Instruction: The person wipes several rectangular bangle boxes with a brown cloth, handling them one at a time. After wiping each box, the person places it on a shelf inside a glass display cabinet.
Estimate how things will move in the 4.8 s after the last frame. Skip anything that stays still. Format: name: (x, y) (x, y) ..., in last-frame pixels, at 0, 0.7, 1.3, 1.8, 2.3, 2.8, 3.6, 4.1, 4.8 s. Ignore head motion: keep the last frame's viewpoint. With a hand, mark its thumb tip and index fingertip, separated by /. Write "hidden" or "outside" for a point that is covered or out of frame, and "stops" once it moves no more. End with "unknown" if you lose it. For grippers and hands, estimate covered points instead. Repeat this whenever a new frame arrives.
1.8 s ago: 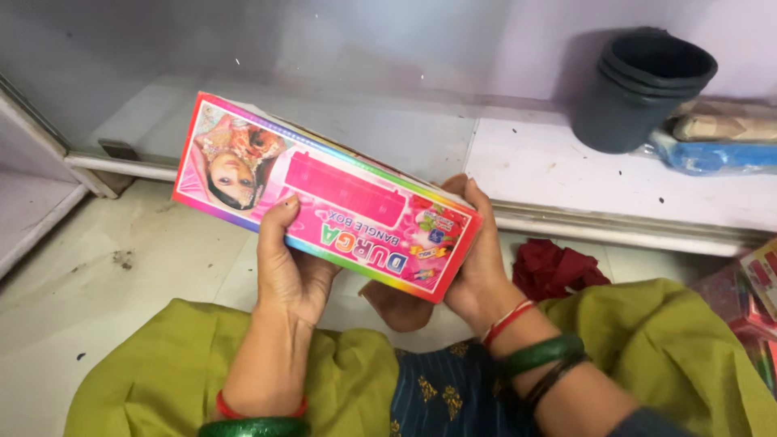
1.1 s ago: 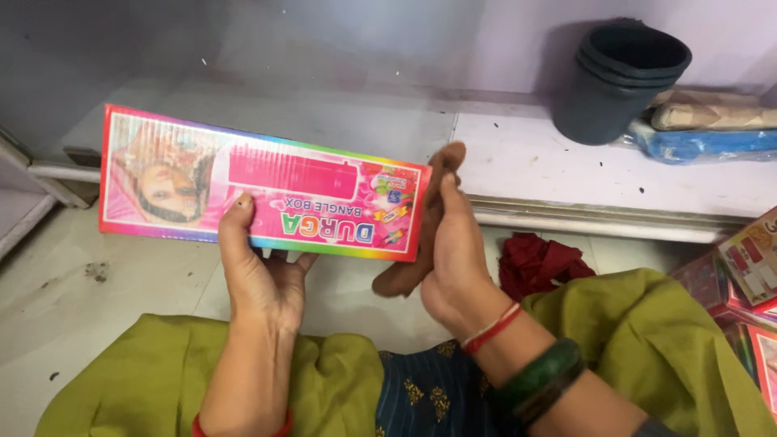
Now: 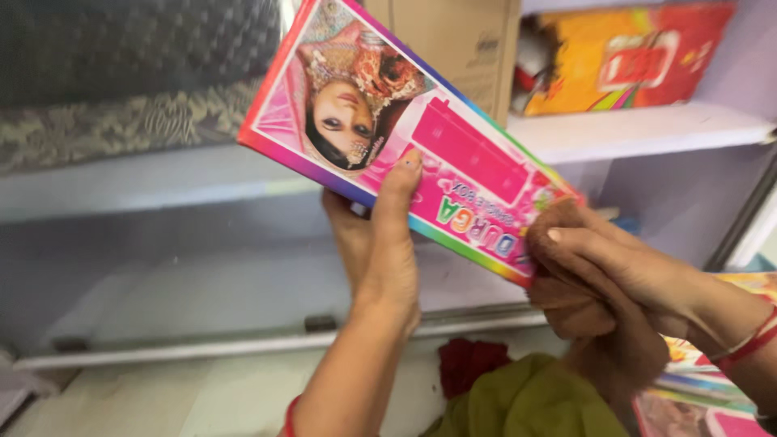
pink Durga bangle box: (413, 146) hidden hidden outside outside outside outside outside outside
brown cloth: (589, 303) outside outside outside outside outside outside outside outside
left hand: (406, 163)/(357, 157) outside unknown
right hand: (556, 226)/(531, 243) outside unknown

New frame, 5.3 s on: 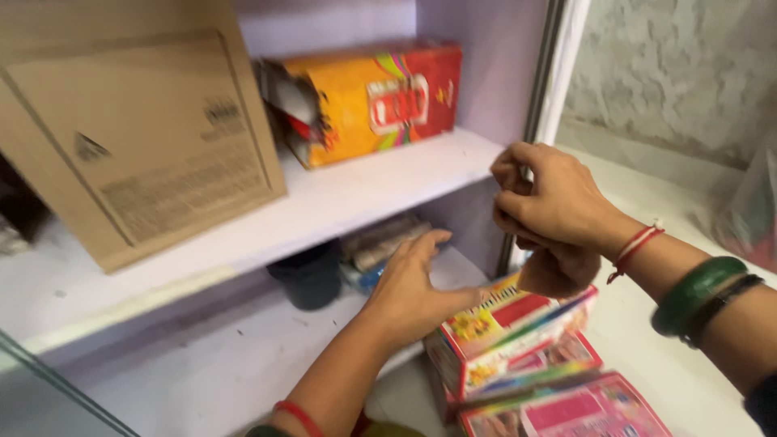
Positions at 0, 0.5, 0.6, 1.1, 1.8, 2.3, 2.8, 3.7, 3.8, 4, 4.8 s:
brown cloth: (552, 261) (613, 322) (609, 317) (505, 320) outside outside outside outside outside outside outside
yellow and white Dulhan bangle box: (510, 330) (513, 308) (513, 306) (372, 333) outside outside outside outside outside outside outside
left hand: (480, 296)/(443, 231) (477, 369)/(427, 293) (474, 355)/(427, 283) (339, 342)/(281, 245) outside outside outside outside outside outside outside
right hand: (505, 197)/(505, 171) (575, 274)/(583, 281) (577, 267)/(581, 277) (448, 284)/(463, 311) outside outside outside outside outside outside outside

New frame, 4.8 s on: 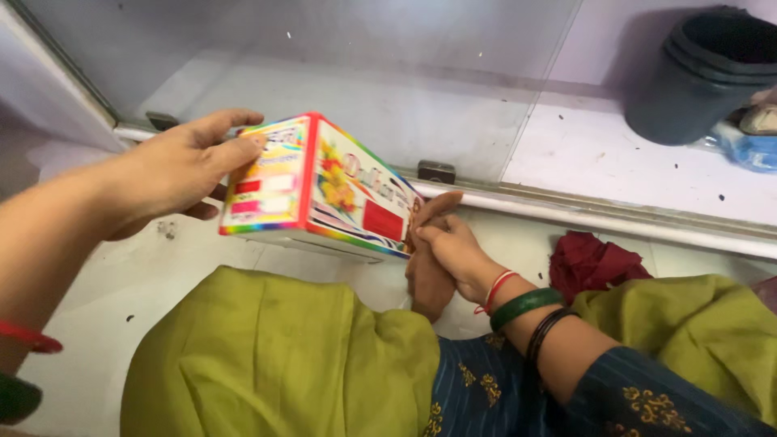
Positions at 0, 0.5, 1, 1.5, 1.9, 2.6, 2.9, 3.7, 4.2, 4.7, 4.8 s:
brown cloth: (429, 261) (418, 252) (232, 144) (340, 270) (377, 256) (416, 236) (412, 224) (436, 179) (374, 234) (467, 174) (471, 105)
yellow and white Dulhan bangle box: (328, 188) (316, 188) (355, 211) (312, 195) (310, 191) (314, 211) (302, 209) (325, 211) (302, 197) (358, 178) (372, 181)
left hand: (255, 152)/(251, 133) (273, 238)/(254, 111) (280, 269)/(305, 176) (267, 261)/(234, 128) (265, 255)/(235, 123) (265, 151)/(239, 166) (249, 131)/(236, 161) (283, 255)/(265, 144) (280, 241)/(264, 126) (333, 203)/(301, 102) (355, 192)/(329, 90)
right hand: (420, 225)/(422, 220) (410, 218)/(414, 211) (256, 181)/(239, 126) (340, 182)/(334, 139) (385, 211)/(393, 170) (417, 204)/(420, 186) (311, 206)/(310, 169) (459, 160)/(458, 158) (356, 174)/(343, 158) (481, 126)/(494, 129) (491, 52)/(509, 46)

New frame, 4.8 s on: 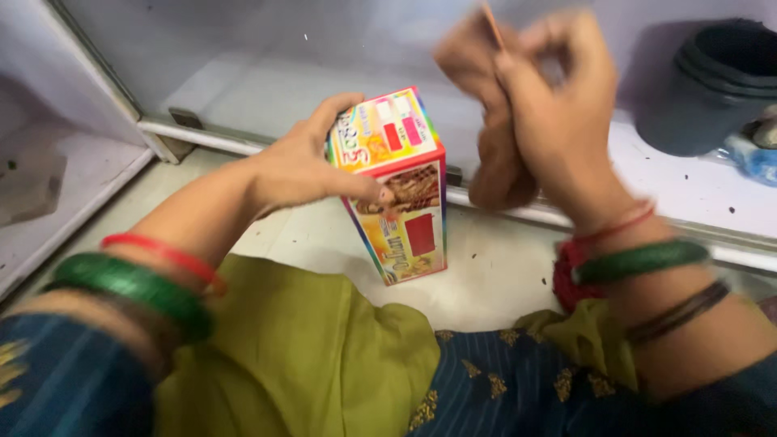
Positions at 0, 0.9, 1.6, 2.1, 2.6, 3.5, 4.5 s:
brown cloth: (492, 115) (450, 159) (394, 145) (531, 304) (486, 144) (371, 140) (504, 197)
yellow and white Dulhan bangle box: (395, 185) (435, 224) (429, 215) (498, 199) (477, 254) (442, 224) (445, 183)
left hand: (380, 193)/(358, 98) (430, 187)/(425, 143) (436, 181)/(418, 107) (429, 153)/(437, 184) (387, 144)/(410, 169) (450, 198)/(422, 87) (450, 196)/(405, 112)
right hand: (513, 67)/(530, 62) (423, 130)/(405, 93) (422, 153)/(397, 136) (505, 210)/(495, 200) (496, 160)/(464, 181) (417, 156)/(378, 122) (503, 86)/(474, 96)

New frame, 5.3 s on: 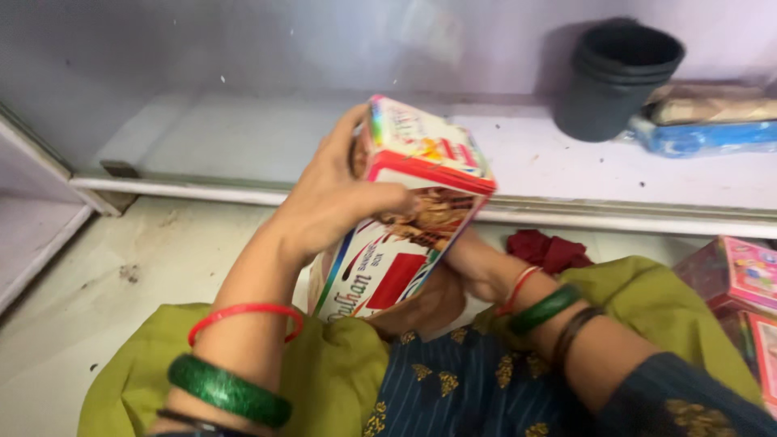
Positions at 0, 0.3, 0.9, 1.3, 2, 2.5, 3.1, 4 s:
brown cloth: (425, 306) (660, 249) hidden hidden hidden hidden hidden hidden
yellow and white Dulhan bangle box: (398, 212) (596, 107) hidden hidden hidden hidden hidden hidden
left hand: (407, 201)/(376, 106) outside unknown
right hand: (410, 220)/(391, 221) (633, 136)/(600, 134) unknown

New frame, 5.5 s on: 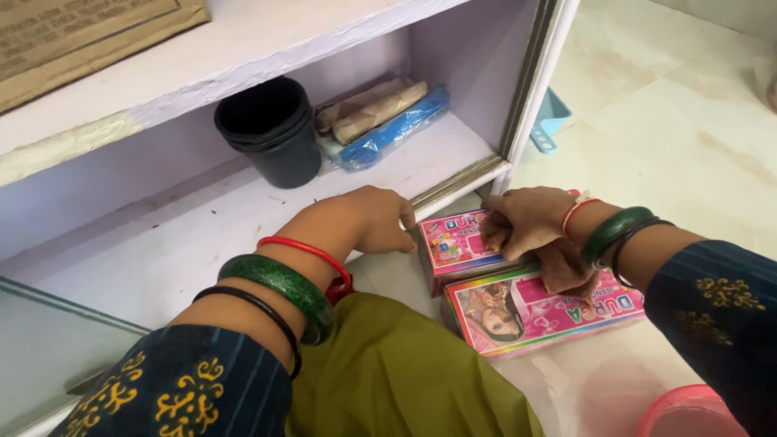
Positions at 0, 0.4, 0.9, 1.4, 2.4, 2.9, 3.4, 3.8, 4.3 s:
brown cloth: (552, 261) (552, 263) (530, 227) (229, 390) outside outside outside outside outside
pink Durga bangle box: (486, 240) (495, 235) (420, 202) (16, 420) outside outside outside outside outside
left hand: (407, 252)/(406, 226) (401, 263)/(397, 237) (360, 231)/(321, 182) outside outside outside outside outside outside
right hand: (515, 256)/(493, 217) (516, 261)/(486, 209) (481, 232)/(420, 151) (123, 418)/(30, 314) outside outside outside (104, 425)/(91, 403) outside

